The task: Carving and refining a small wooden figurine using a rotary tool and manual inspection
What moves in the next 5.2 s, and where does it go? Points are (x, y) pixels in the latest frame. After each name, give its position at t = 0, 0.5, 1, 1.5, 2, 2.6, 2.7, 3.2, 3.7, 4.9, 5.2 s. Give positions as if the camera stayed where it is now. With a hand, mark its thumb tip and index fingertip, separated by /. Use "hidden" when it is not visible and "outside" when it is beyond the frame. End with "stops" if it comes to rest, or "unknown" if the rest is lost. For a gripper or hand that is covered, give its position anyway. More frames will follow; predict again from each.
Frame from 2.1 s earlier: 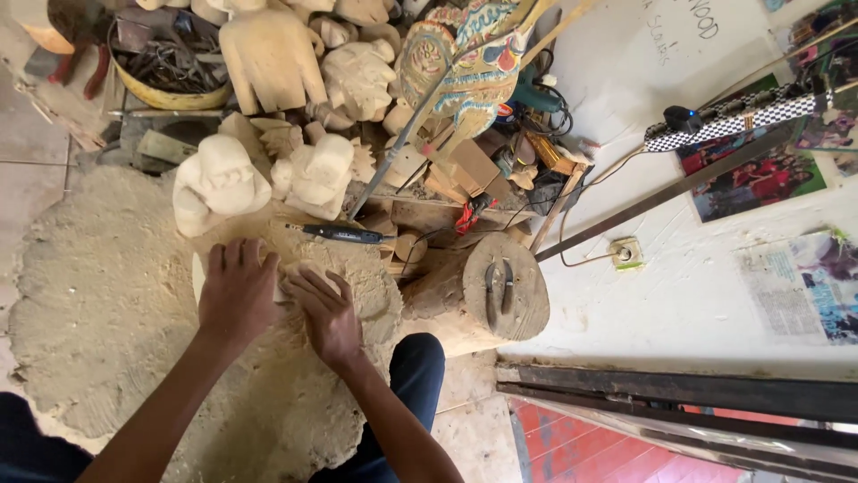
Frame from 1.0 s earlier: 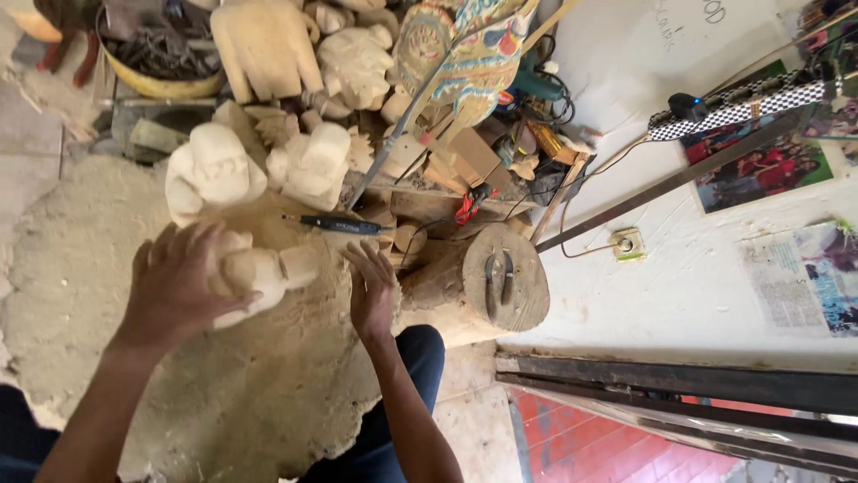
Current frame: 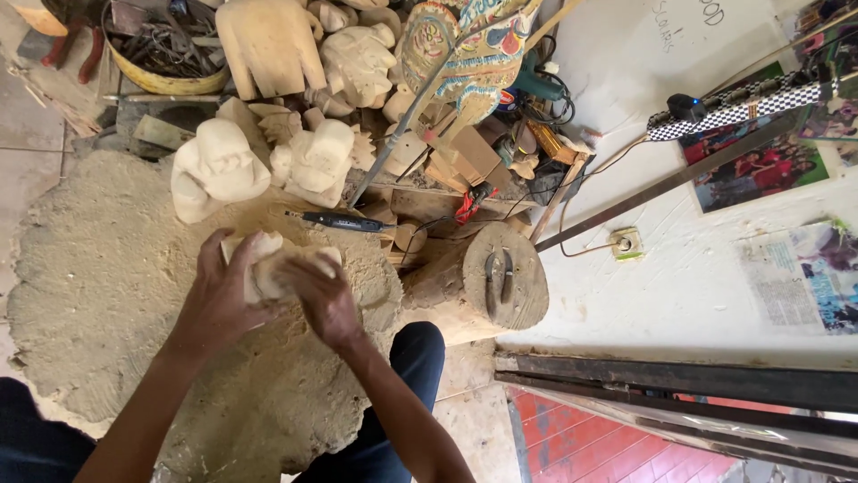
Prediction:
left hand: (284, 314)/(259, 234) (289, 295)/(281, 229) (293, 291)/(280, 244) (292, 288)/(281, 241) (279, 291)/(275, 240) (292, 305)/(267, 210) (289, 308)/(264, 213) (289, 307)/(261, 218) (286, 309)/(260, 219) (279, 306)/(250, 211) (280, 301)/(249, 212)
right hand: (284, 280)/(272, 276) (309, 279)/(298, 265) (306, 282)/(295, 270) (314, 275)/(300, 261) (292, 277)/(284, 265) (278, 270)/(274, 258) (274, 274)/(272, 258) (290, 276)/(279, 267) (284, 267)/(274, 256) (276, 265)/(265, 259) (267, 261)/(258, 257)

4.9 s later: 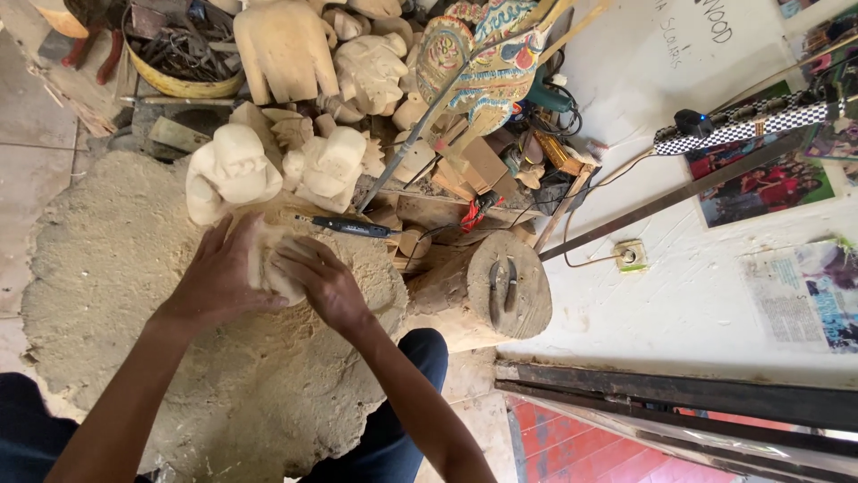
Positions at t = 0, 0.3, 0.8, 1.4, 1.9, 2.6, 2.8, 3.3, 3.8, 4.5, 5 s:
right hand: (286, 267)/(275, 260) (277, 263)/(269, 259) (306, 269)/(293, 258) (348, 273)/(338, 264) (304, 282)/(292, 274) (285, 278)/(270, 269) (294, 278)/(276, 269) (311, 277)/(294, 266) (284, 283)/(271, 271) (305, 266)/(296, 253) (309, 263)/(297, 251)

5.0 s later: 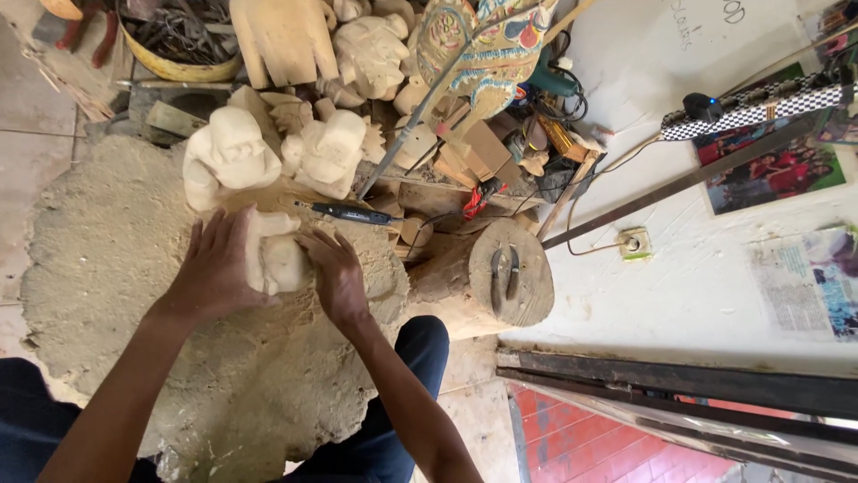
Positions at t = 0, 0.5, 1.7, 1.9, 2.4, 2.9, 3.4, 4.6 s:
left hand: (280, 309)/(254, 207) (279, 309)/(253, 207) (283, 306)/(251, 205) (282, 304)/(249, 203) (286, 302)/(250, 203) (285, 302)/(248, 203) (289, 303)/(249, 204) (285, 270)/(258, 214)
right hand: (309, 251)/(297, 240) (309, 253)/(297, 241) (316, 262)/(302, 248) (301, 270)/(286, 257) (304, 276)/(290, 264) (328, 265)/(314, 258) (306, 254)/(296, 243) (351, 245)/(341, 233)

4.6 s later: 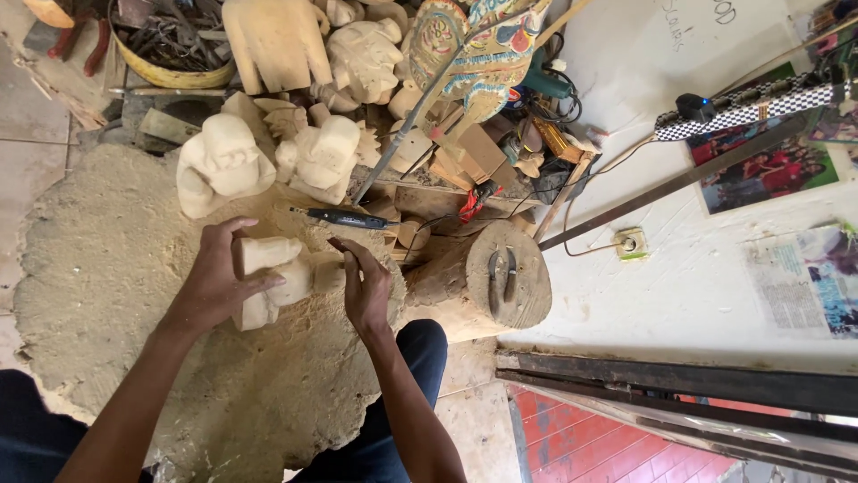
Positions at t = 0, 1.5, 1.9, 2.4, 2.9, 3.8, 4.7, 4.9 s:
small pale wooden figurine: (279, 279) (277, 283) (282, 255) (277, 257) stops
small gray sandpaper piece: hidden (288, 275) (299, 246) hidden hidden hidden hidden hidden
left hand: (280, 277)/(253, 221) (290, 301)/(270, 247) (278, 281)/(270, 231) (279, 287)/(261, 225) (275, 284)/(265, 225) (273, 290)/(258, 222) (278, 304)/(281, 219) (281, 305)/(279, 219)
right hand: (346, 251)/(337, 239) (293, 280)/(290, 269) (310, 256)/(299, 246) (295, 251)/(285, 239) (300, 253)/(289, 245) (292, 257)/(284, 251) (303, 262)/(292, 254) (299, 264)/(286, 255)

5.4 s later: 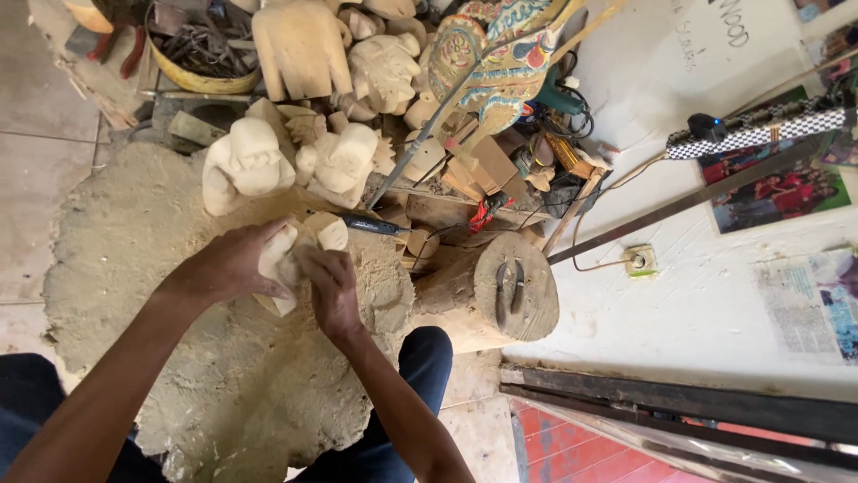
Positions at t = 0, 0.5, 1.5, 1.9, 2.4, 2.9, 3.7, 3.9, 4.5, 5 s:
small gray sandpaper piece: hidden hidden hidden hidden (324, 257) (316, 257) (305, 257) (305, 268) hidden hidden
left hand: (296, 302)/(298, 221) (293, 303)/(301, 223) (295, 303)/(301, 223) (296, 304)/(297, 225) (280, 314)/(281, 212) (293, 311)/(284, 230) (290, 310)/(282, 234) (287, 307)/(280, 230) (287, 308)/(275, 216) (284, 308)/(274, 226)
right hand: (308, 263)/(299, 258) (305, 273)/(297, 269) (316, 260)/(306, 253) (313, 270)/(303, 261) (327, 261)/(318, 253) (309, 266)/(300, 258) (299, 276)/(295, 267) (295, 290)/(284, 277) (300, 253)/(292, 248) (331, 250)/(324, 240)

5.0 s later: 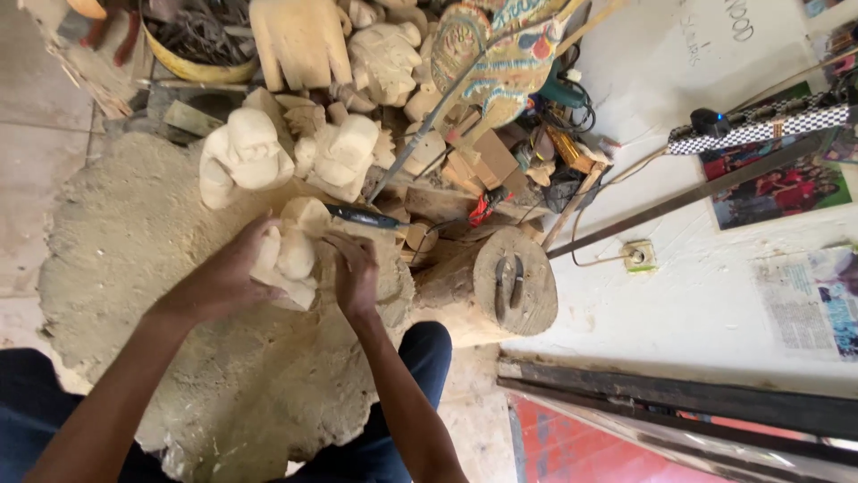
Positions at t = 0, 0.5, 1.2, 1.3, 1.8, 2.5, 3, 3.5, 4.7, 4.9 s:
small pale wooden figurine: (292, 254) (289, 232) (296, 213) (299, 212) (299, 214) (308, 216) stops
black corded rotary tool: (359, 216) (357, 217) (382, 239) (371, 251) (348, 261) (337, 259) (333, 258) stops
left hand: (288, 303)/(278, 221) (290, 294)/(260, 231) (313, 264)/(283, 215) (311, 261)/(285, 213) (298, 253)/(275, 215) (300, 258)/(301, 207) (297, 255)/(292, 208) stops
right hand: (334, 246)/(327, 235) (380, 231)/(382, 203) (380, 262)/(391, 243) (370, 279)/(381, 251) (346, 280)/(357, 250) (329, 268)/(337, 249) (324, 266)/(331, 243) (326, 264)/(328, 247) stops

